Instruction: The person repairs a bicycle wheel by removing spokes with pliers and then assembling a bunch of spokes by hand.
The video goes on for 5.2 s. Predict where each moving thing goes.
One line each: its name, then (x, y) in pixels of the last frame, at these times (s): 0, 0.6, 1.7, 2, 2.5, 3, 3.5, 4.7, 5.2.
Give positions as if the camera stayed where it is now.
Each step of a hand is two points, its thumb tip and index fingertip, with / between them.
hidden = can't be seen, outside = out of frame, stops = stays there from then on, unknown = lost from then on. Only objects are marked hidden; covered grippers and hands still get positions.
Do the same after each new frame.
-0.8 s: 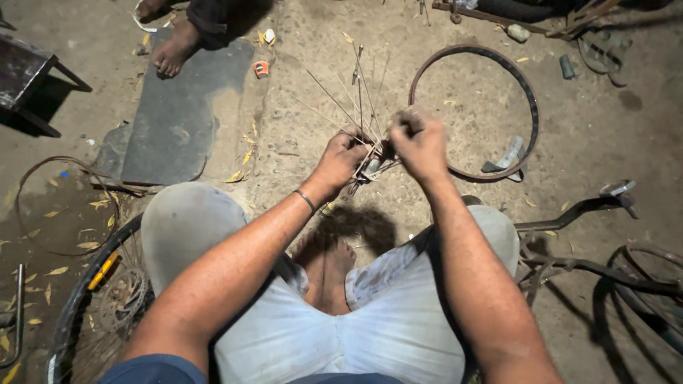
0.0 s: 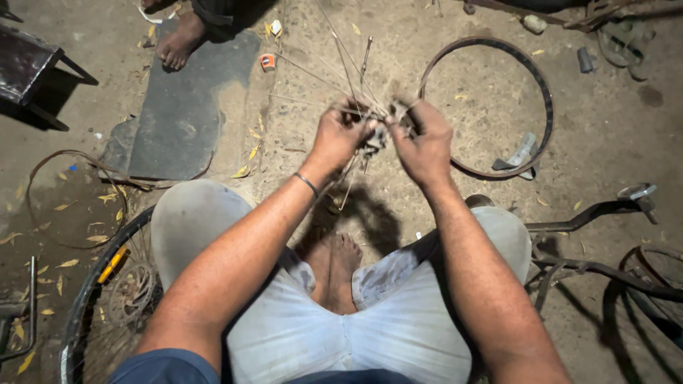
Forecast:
bicycle wheel hub with spokes: (372, 133) (322, 77) (346, 100) (369, 130) (375, 139) (368, 135) (350, 97) (342, 93) (314, 77)
bunch of loose metal spokes: (407, 119) (355, 155) (394, 133) (394, 127) (385, 143) (378, 145) (366, 150) (378, 148) (373, 162)
left hand: (373, 121)/(366, 110) (313, 75)/(296, 55) (332, 85)/(335, 77) (366, 117)/(371, 110) (374, 122)/(378, 143) (360, 119)/(366, 123) (330, 91)/(335, 79) (339, 83)/(326, 69) (313, 67)/(289, 55)
right hand: (393, 123)/(397, 105) (344, 153)/(345, 153) (373, 122)/(380, 121) (369, 122)/(380, 117) (371, 149)/(378, 134) (367, 147)/(376, 138) (347, 148)/(354, 149) (362, 152)/(372, 153) (359, 165)/(371, 165)

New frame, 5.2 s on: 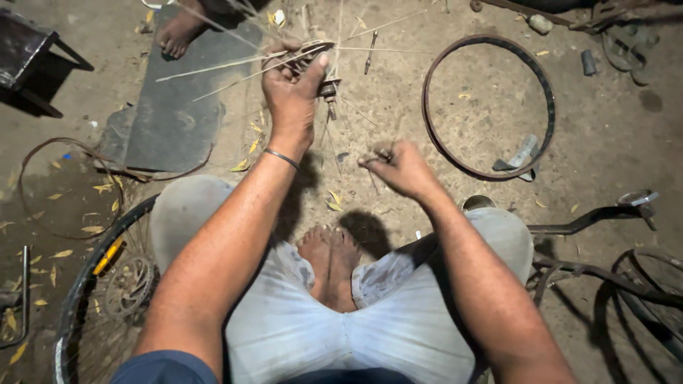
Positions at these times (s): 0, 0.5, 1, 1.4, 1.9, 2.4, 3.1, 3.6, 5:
bicycle wheel hub with spokes: (322, 70) (333, 75) (346, 84) (361, 93) (346, 97) (377, 134) (369, 126) (361, 122) (372, 130)
bunch of loose metal spokes: (378, 159) (378, 150) (384, 141) (383, 150) (407, 139) (433, 138) (401, 146) (423, 143) (415, 124)
left hand: (323, 60)/(298, 46) (331, 66)/(308, 51) (341, 81)/(326, 58) (365, 98)/(349, 79) (366, 101)/(352, 85) (394, 151)/(390, 134) (382, 131)/(376, 117) (367, 117)/(365, 108) (388, 141)/(377, 119)
right hand: (364, 162)/(376, 162) (357, 146)/(371, 151) (360, 142)/(378, 148) (358, 153)/(371, 154) (385, 144)/(387, 146) (439, 95)/(430, 106) (401, 116)/(389, 114) (402, 117)/(397, 131) (399, 120)/(407, 122)

